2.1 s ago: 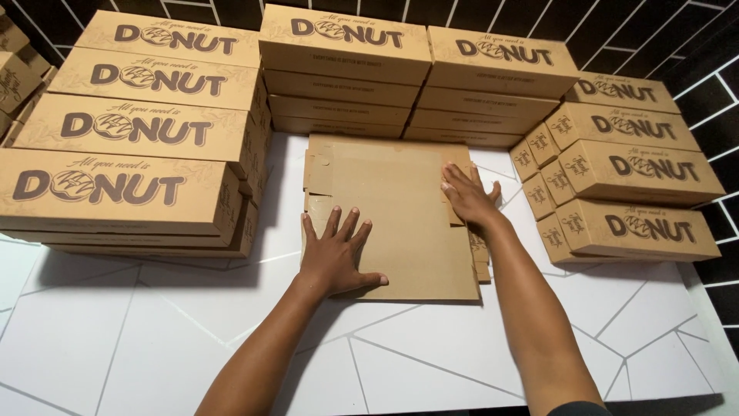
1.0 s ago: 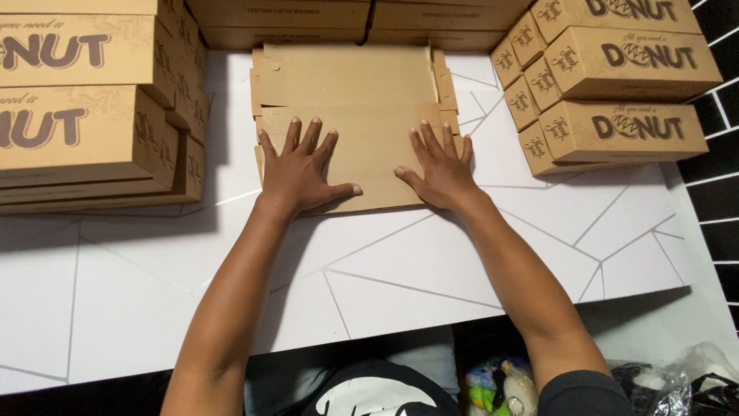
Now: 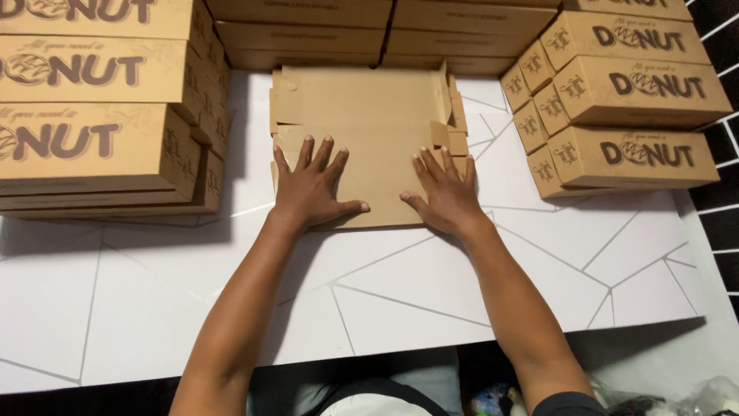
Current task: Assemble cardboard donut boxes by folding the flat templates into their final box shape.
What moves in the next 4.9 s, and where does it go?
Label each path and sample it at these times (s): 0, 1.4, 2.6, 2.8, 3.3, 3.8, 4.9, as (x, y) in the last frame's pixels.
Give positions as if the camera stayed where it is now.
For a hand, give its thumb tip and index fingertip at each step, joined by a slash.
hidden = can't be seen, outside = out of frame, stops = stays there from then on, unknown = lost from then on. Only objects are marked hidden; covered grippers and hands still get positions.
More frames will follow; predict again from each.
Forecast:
left hand: (368, 206)/(346, 152) (289, 229)/(288, 195) (322, 210)/(314, 180) (330, 216)/(317, 181) (325, 211)/(316, 180) (327, 213)/(315, 179) (327, 216)/(272, 165)
right hand: (399, 193)/(414, 159) (377, 202)/(385, 165) stops

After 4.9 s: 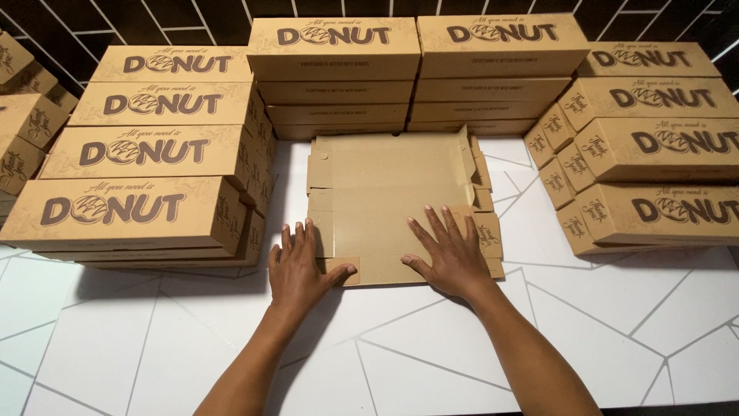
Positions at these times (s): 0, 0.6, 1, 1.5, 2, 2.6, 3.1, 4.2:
left hand: (355, 267)/(307, 220) (355, 268)/(355, 234) (359, 272)/(355, 239) (359, 273)/(354, 239) (356, 272)/(352, 241) (354, 264)/(341, 220) (351, 259)/(340, 219) (340, 230)/(325, 200)

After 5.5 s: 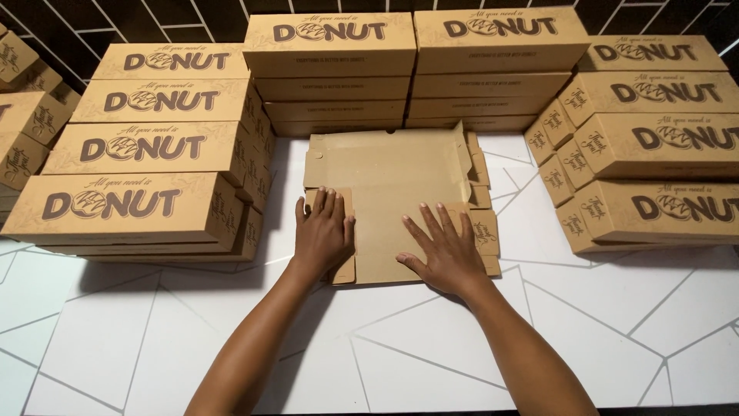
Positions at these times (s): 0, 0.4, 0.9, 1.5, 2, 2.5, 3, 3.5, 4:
brown cardboard donut box template: (393, 205) (392, 204) (389, 210) (390, 227) stops
left hand: (351, 215)/(340, 197) (351, 212)/(340, 193) (353, 234)/(342, 215) (331, 219)/(291, 198) (349, 213)/(339, 193) (335, 202)/(337, 190) (339, 195)/(339, 184) (344, 202)/(309, 168) (346, 203)/(307, 167)
right hand: (398, 256)/(406, 220) (397, 256)/(406, 219) (394, 264)/(401, 229) (393, 286)/(399, 244) stops

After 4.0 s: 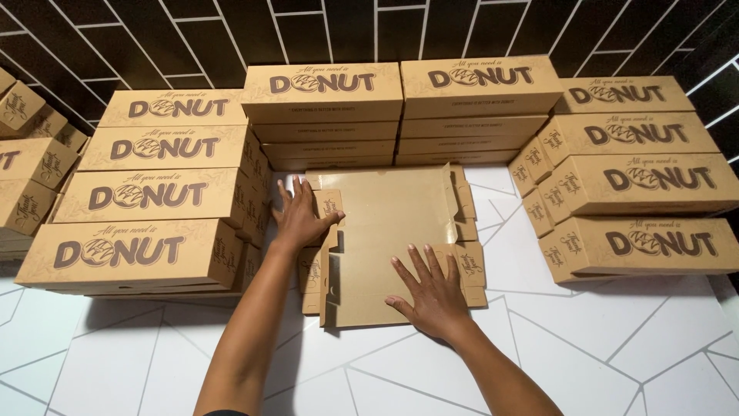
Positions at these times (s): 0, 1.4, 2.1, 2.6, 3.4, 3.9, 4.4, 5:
brown cardboard donut box template: (389, 243) (389, 241) (390, 238) (388, 232) (389, 222) (386, 222) (389, 222) (390, 227)
left hand: (343, 217)/(305, 182) (336, 194)/(331, 178) (355, 265)/(357, 256) (341, 308)/(344, 298) (335, 273)/(344, 264) (367, 285)/(371, 275) (312, 285)/(312, 241) (308, 295)/(324, 287)
right hand: (386, 299)/(394, 262) (386, 297)/(394, 261) (386, 294)/(395, 259) (450, 280)/(469, 276) (459, 263)/(455, 253) (442, 283)/(435, 274) (479, 282)/(473, 246) (486, 272)/(473, 268)

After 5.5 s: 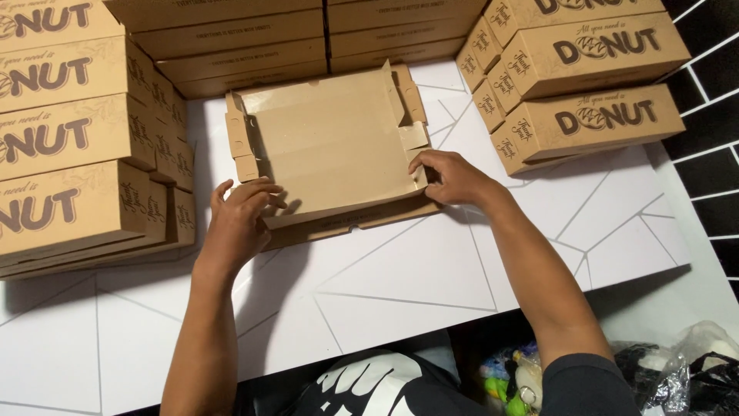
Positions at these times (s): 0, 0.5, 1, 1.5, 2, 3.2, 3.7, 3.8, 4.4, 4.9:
brown cardboard donut box template: (328, 146) (331, 141) (332, 139) (329, 145) (327, 144) (324, 143) (341, 146) stops
left hand: (257, 223)/(281, 210) (305, 192)/(325, 188) (404, 174)/(415, 155) (412, 170)/(413, 169) (413, 169)/(413, 168) (407, 165)/(406, 162) (343, 232)/(344, 208) (310, 241)/(317, 203) (278, 231)/(252, 208) (266, 221)/(259, 206)
right hand: (436, 189)/(411, 178) (425, 189)/(410, 172) (419, 184)/(415, 165) (439, 172)/(436, 159) (426, 170)/(430, 158) (408, 178)/(414, 170) (439, 169)/(441, 157) (415, 175)/(420, 163) (304, 239)/(298, 228) (303, 236)/(288, 218)

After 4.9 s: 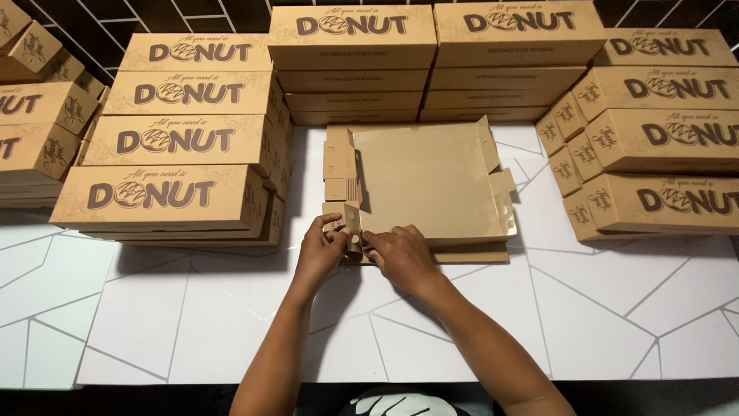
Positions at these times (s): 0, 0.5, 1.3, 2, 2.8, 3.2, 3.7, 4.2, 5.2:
right hand: (375, 254)/(365, 235) (374, 252)/(366, 234) (373, 250)/(365, 232) (371, 247)/(364, 234) (370, 246)/(362, 234) (369, 245)/(362, 238) (368, 243)/(363, 230) (361, 234)/(361, 235) (362, 250)/(359, 238)

